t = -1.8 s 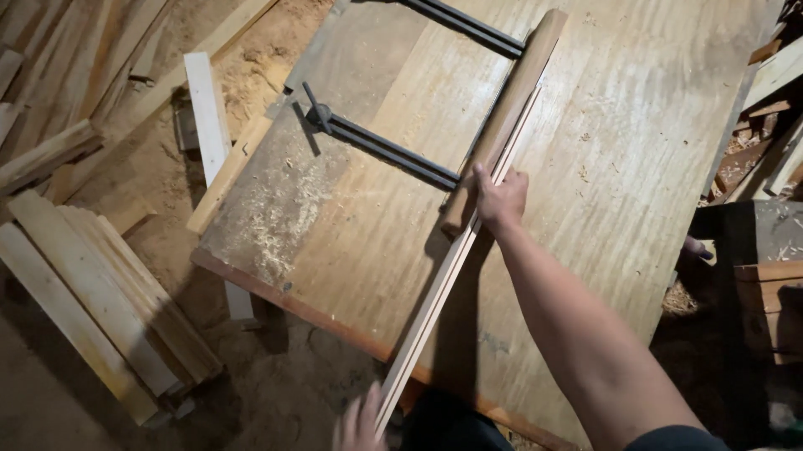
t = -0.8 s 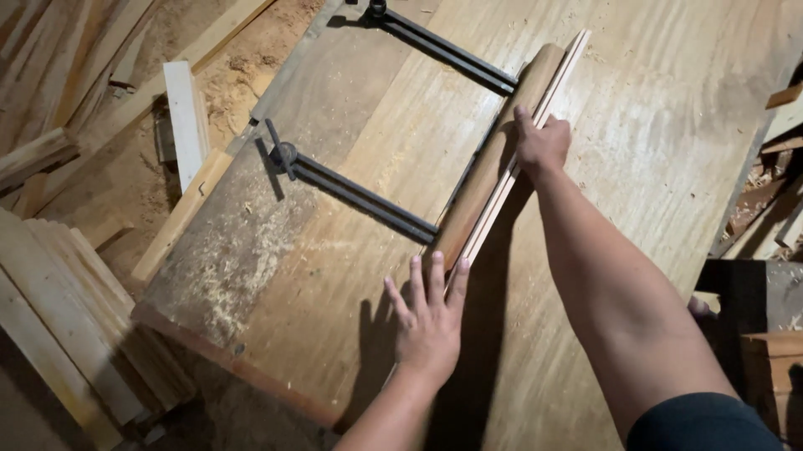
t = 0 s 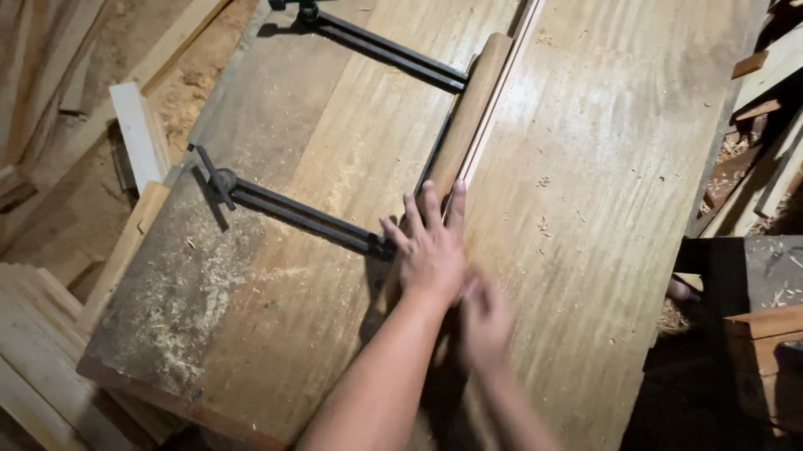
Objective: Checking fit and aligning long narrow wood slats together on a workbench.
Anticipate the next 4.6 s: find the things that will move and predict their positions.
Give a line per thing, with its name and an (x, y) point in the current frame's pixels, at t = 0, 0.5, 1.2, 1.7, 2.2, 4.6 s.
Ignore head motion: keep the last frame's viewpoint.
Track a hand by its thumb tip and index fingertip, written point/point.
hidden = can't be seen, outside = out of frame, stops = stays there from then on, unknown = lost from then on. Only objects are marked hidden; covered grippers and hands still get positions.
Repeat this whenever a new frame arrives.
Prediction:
long pale grooved wood slat: (481, 140) (506, 107) (474, 158) (505, 87) (516, 58) hidden
left hand: (464, 251)/(451, 175) (469, 177)/(477, 121) (442, 197)/(418, 153) (425, 276)/(435, 214) (452, 220)/(460, 150) unknown
right hand: (472, 284)/(474, 266) (346, 425)/(381, 384) (435, 187)/(469, 171) (449, 142)/(478, 130) (483, 100)/(511, 95) (242, 348)/(248, 328)

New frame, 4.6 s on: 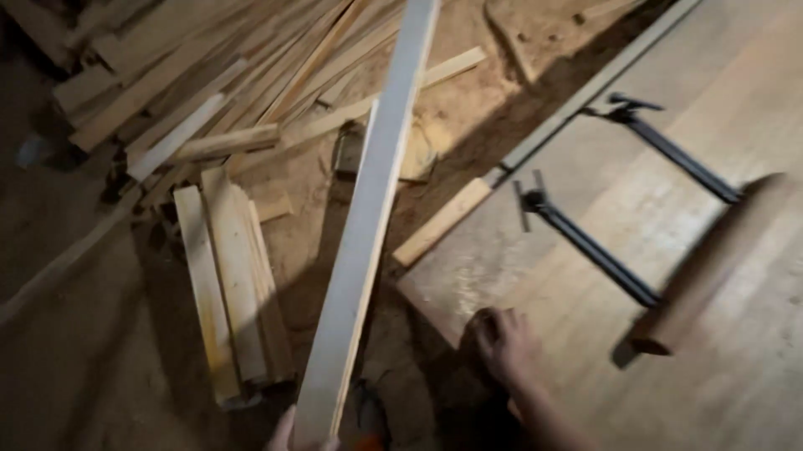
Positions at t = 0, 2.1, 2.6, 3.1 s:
right hand: (476, 328)/(487, 315) outside outside outside

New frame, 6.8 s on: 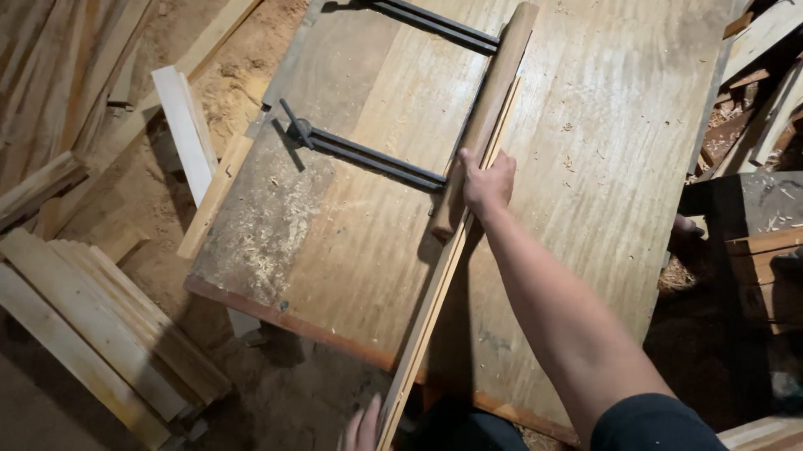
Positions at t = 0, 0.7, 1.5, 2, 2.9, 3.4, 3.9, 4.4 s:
long yellowish grooved wood slat: (452, 257) (477, 177) (502, 97) (512, 69) (531, 24) (504, 92) (516, 66) (532, 31)
right hand: (463, 152)/(490, 156) (481, 99)/(500, 105) (503, 30)/(538, 27) (515, 182)/(519, 175) (447, 192)/(465, 182) (451, 156)/(487, 150) (472, 103)/(495, 105) (536, 109)/(537, 109)

